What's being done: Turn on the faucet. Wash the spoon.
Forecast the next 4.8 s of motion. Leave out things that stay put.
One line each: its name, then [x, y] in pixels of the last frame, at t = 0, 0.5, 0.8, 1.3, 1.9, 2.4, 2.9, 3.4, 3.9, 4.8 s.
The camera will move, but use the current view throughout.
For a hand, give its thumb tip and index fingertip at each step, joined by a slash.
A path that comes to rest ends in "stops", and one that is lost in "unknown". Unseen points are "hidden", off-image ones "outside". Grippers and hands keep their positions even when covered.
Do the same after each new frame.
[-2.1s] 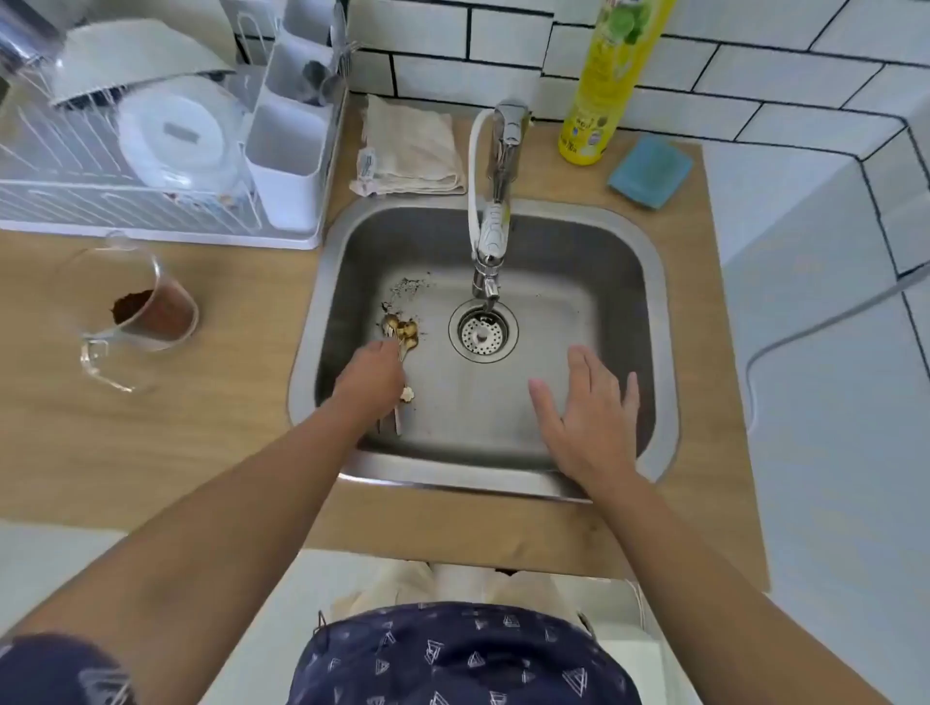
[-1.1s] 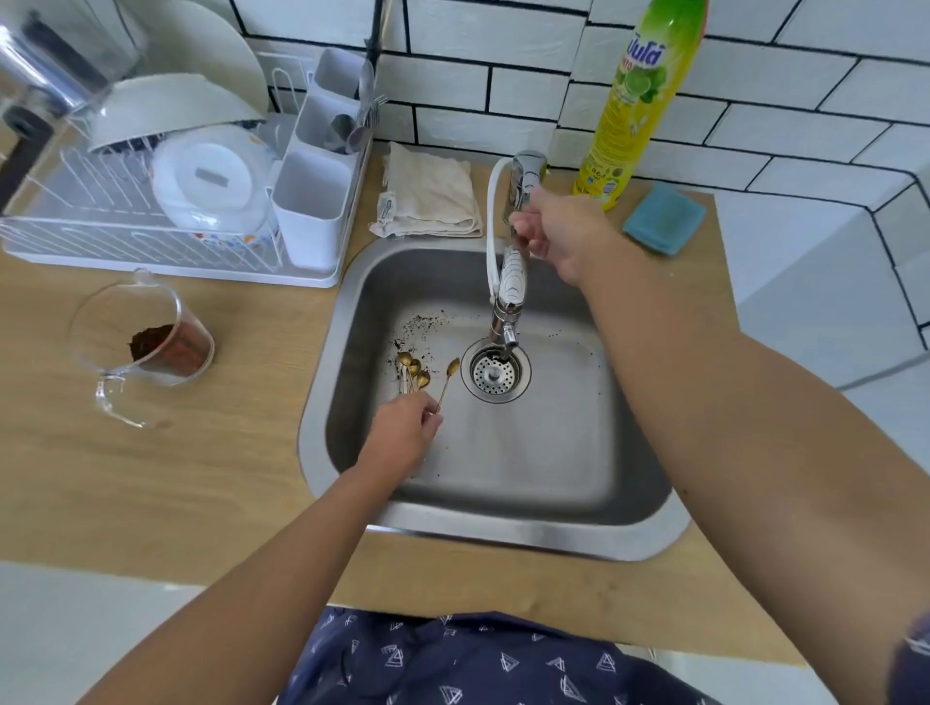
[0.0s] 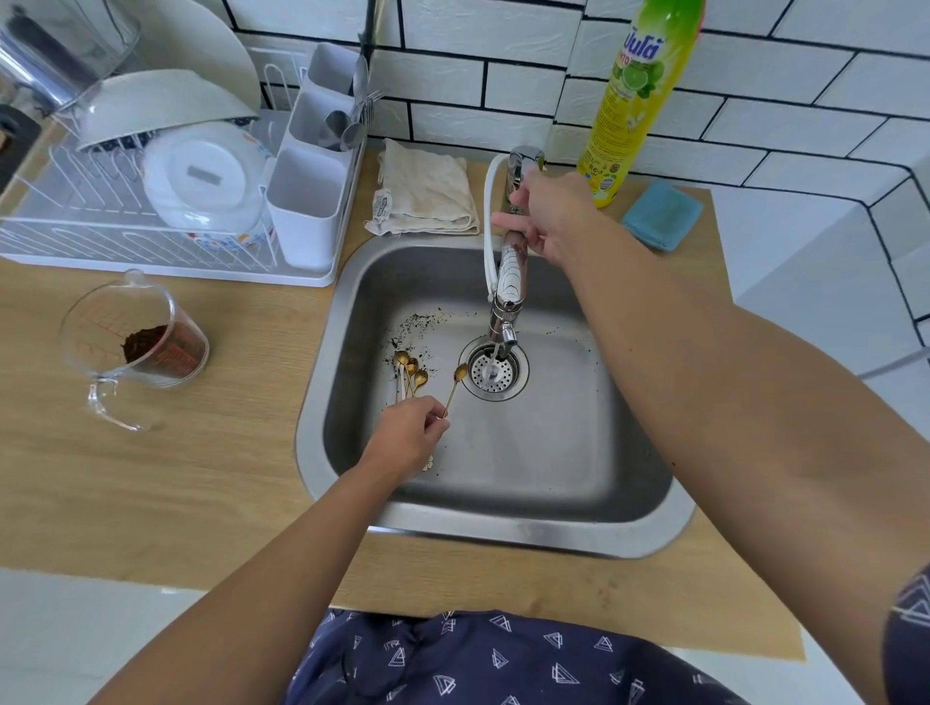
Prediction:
gold spoon with flower end: [448, 407] [465, 410] [473, 407] [471, 403] [469, 406] [467, 401] [471, 400] [462, 386] [461, 396] [456, 397]
left hand: [444, 416]/[443, 412] [463, 419]/[463, 416] [469, 419]/[474, 418] [465, 417]/[471, 419] [466, 416]/[471, 422] [460, 410]/[467, 424] [460, 411]/[470, 425] [456, 386]/[465, 402] [455, 400]/[465, 417] [452, 400]/[466, 410]
right hand: [531, 174]/[519, 191] [508, 357]/[515, 350] [471, 384]/[479, 366] [485, 368]/[474, 366] [483, 373]/[474, 365] [472, 373]/[475, 362] [489, 362]/[473, 363] [469, 360]/[470, 352] [473, 368]/[463, 360] [481, 372]/[482, 365]

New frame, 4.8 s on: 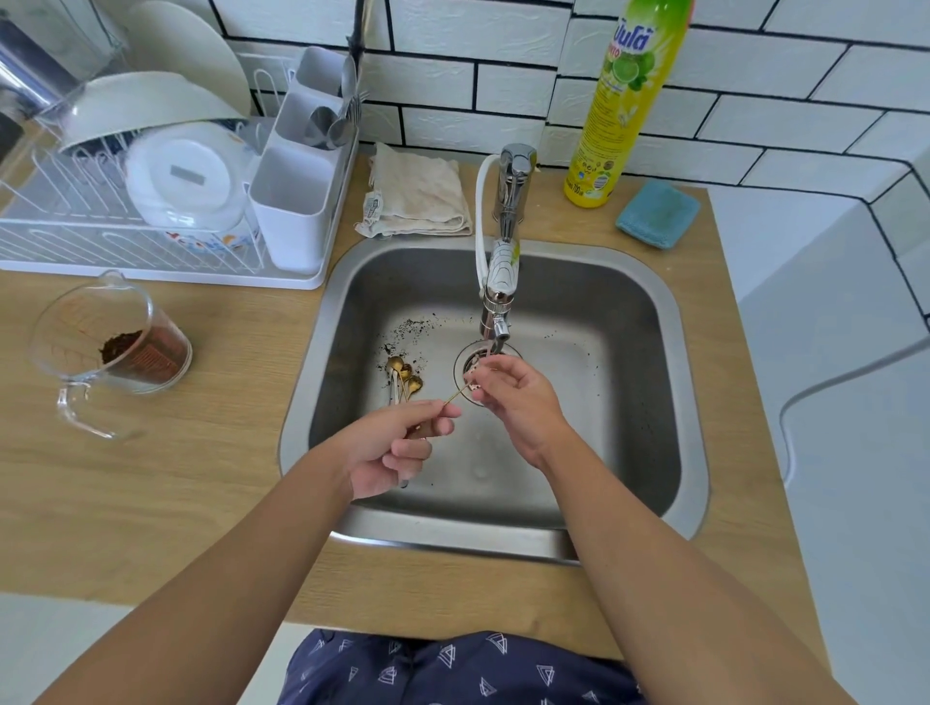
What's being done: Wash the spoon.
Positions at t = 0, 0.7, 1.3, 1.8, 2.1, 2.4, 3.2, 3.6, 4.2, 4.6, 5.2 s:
gold spoon with flower end: [449, 401] [464, 389] [533, 381] [524, 384] [528, 383] [530, 381] [528, 377] [531, 383] [493, 373] [486, 375] [479, 385]
left hand: [445, 403]/[459, 414] [448, 399]/[457, 401] [494, 367]/[509, 372] [490, 349]/[494, 376] [501, 379]/[502, 378] [499, 378]/[505, 374] [489, 354]/[499, 375] [499, 383]/[502, 384] [468, 393]/[469, 401] [459, 400]/[464, 406] [462, 401]/[476, 421]
right hand: [475, 374]/[477, 367] [515, 356]/[506, 360] [581, 377]/[572, 378] [570, 377]/[563, 374] [570, 379]/[562, 374] [575, 376]/[570, 360] [574, 377]/[571, 364] [577, 374]/[566, 359] [466, 387]/[469, 383] [469, 385]/[464, 389] [485, 360]/[480, 371]

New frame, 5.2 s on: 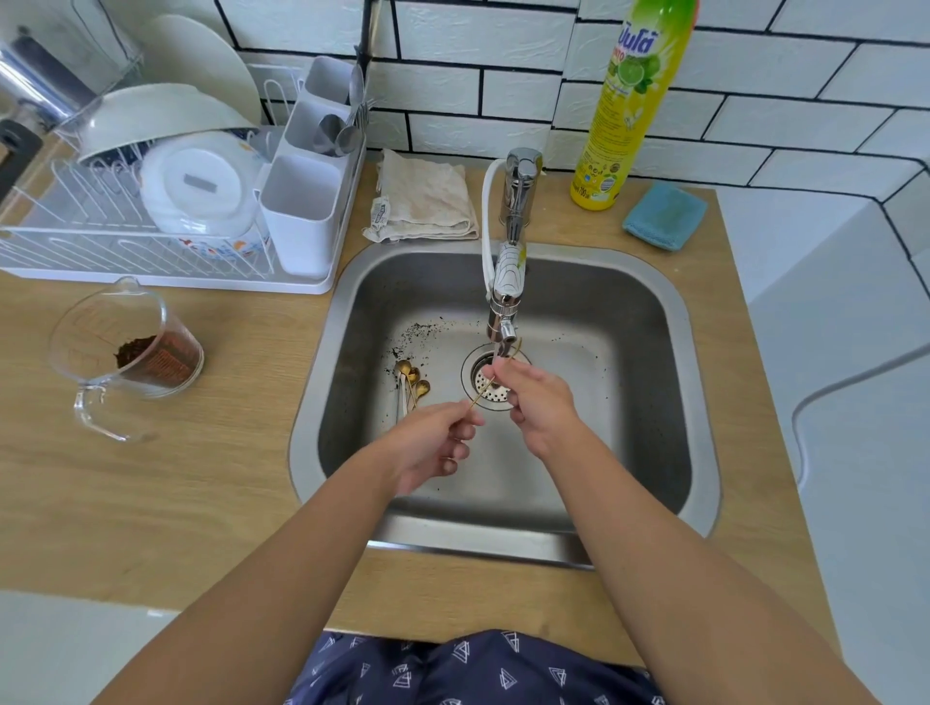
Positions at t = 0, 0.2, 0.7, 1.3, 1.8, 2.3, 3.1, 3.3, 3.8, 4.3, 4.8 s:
gold spoon with flower end: [487, 388] [486, 388] [483, 380] [486, 386] [484, 381] [478, 394] [471, 404] [472, 403] [448, 403] stops
left hand: [470, 404]/[483, 424] [462, 403]/[470, 418] [449, 428]/[452, 416] [464, 401]/[475, 418] [458, 398]/[469, 416] [465, 406]/[466, 425] [464, 421]/[464, 448] [460, 422]/[464, 439] [416, 430]/[417, 451] [419, 428]/[418, 444] [440, 411]/[427, 449]
right hand: [493, 363]/[488, 374] [494, 366]/[488, 376] [463, 393]/[462, 397] [478, 388]/[475, 392] [464, 392]/[466, 393] [491, 372]/[489, 373] [470, 389]/[471, 393] [466, 394]/[479, 386] [486, 369]/[474, 365] [493, 365]/[481, 364] [477, 371]/[475, 363]

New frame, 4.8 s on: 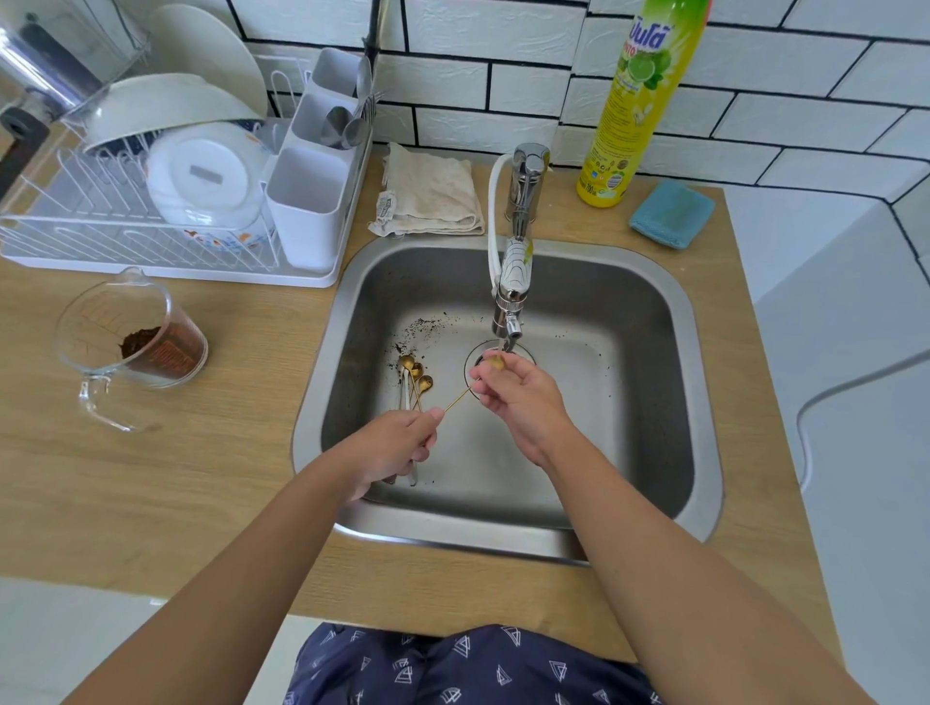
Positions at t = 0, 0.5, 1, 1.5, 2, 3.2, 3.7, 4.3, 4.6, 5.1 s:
gold spoon with flower end: [458, 398] [452, 400] [535, 373] [538, 372] [517, 379] [536, 374] [554, 392] [536, 392] [519, 382] [516, 380]
gold spoon with flower end: [407, 390] [407, 390] [407, 390] [407, 390] [407, 390] [407, 390] [412, 387] [474, 415] stops
left hand: [443, 406]/[430, 444] [434, 397]/[424, 435] [498, 361]/[510, 369] [494, 364]/[504, 367] [490, 402]/[496, 401] [500, 429]/[475, 416] [412, 405]/[406, 402] [471, 427]/[469, 436] [477, 432]/[477, 441] [480, 426]/[480, 432]
right hand: [481, 367]/[479, 359] [489, 364]/[477, 371] [581, 370]/[569, 373] [583, 370]/[572, 369] [555, 354]/[552, 352] [533, 358]/[518, 358] [544, 368]/[535, 372] [502, 379]/[508, 375] [482, 372]/[491, 365] [498, 364]/[485, 367]

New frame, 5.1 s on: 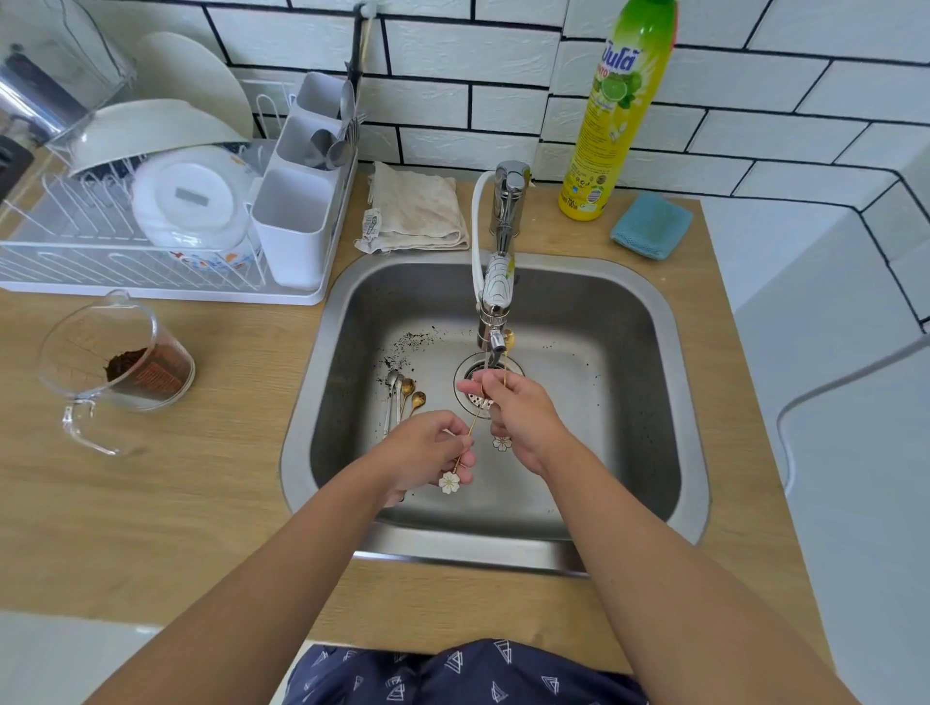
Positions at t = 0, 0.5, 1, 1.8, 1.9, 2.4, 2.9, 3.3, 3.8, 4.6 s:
gold spoon with flower end: [504, 392] [501, 395] [511, 397] [509, 391] [506, 388] [511, 386] [565, 377] [597, 390] [594, 390] [548, 387]
gold spoon with flower end: [465, 430] [465, 430] [461, 428] [462, 422] [460, 421] [449, 416] [510, 379] [535, 377] [533, 378] [502, 378]
left hand: [469, 439]/[469, 445] [467, 439]/[468, 444] [458, 437]/[470, 443] [454, 434]/[468, 442] [452, 430]/[468, 438] [458, 411]/[463, 422] [469, 396]/[482, 394] [493, 362]/[508, 369] [489, 378]/[506, 375] [463, 393]/[468, 396]
right hand: [486, 377]/[473, 380] [478, 373]/[468, 381] [475, 378]/[476, 388] [485, 373]/[474, 381] [483, 376]/[471, 376] [477, 369]/[478, 380] [550, 357]/[540, 366] [583, 371]/[573, 382] [580, 369]/[570, 377] [523, 364]/[513, 368]

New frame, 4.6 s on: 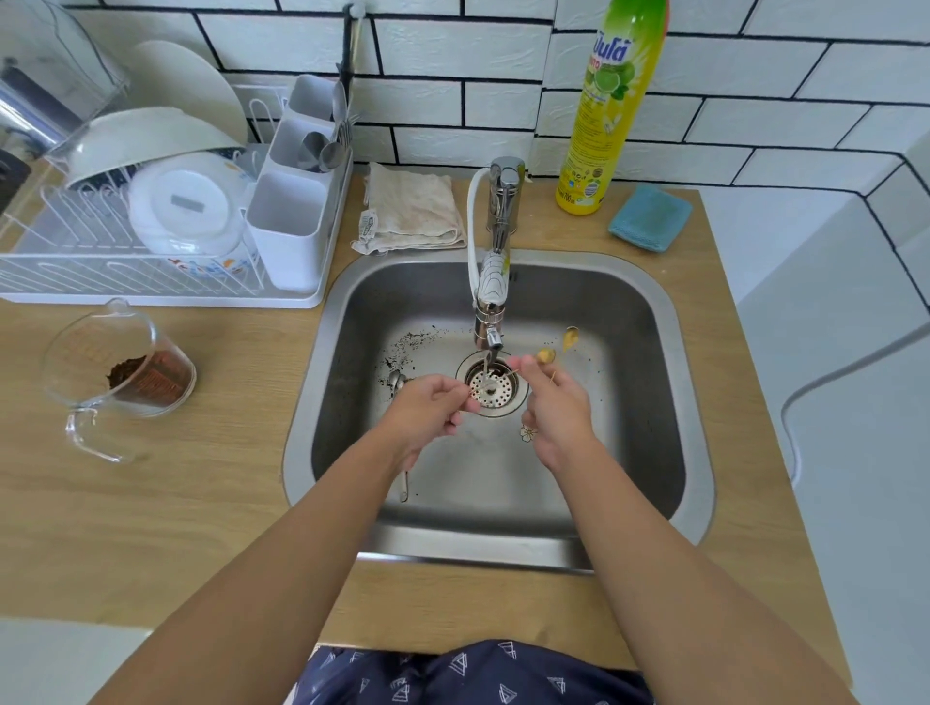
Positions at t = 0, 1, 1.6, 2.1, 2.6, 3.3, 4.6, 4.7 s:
gold spoon with flower end: [549, 384] [499, 397] [496, 397] [518, 373] [486, 401] [491, 392] [502, 383] [506, 380]
gold spoon with flower end: [501, 375] [485, 373] [490, 376] [480, 378] [475, 375] [463, 394] [448, 411] [449, 411]
left hand: [463, 391]/[469, 394] [451, 396]/[458, 401] [459, 398]/[454, 399] [452, 406]/[448, 404] [456, 411]/[447, 404] [447, 414]/[445, 401] [431, 447]/[441, 457] [431, 446]/[440, 456]
right hand: [523, 361]/[513, 365] [464, 382]/[461, 387] [463, 382]/[463, 385] [497, 355]/[491, 362] [453, 386]/[455, 387] [473, 369]/[464, 376] [471, 369]/[466, 363] [469, 371]/[469, 357]

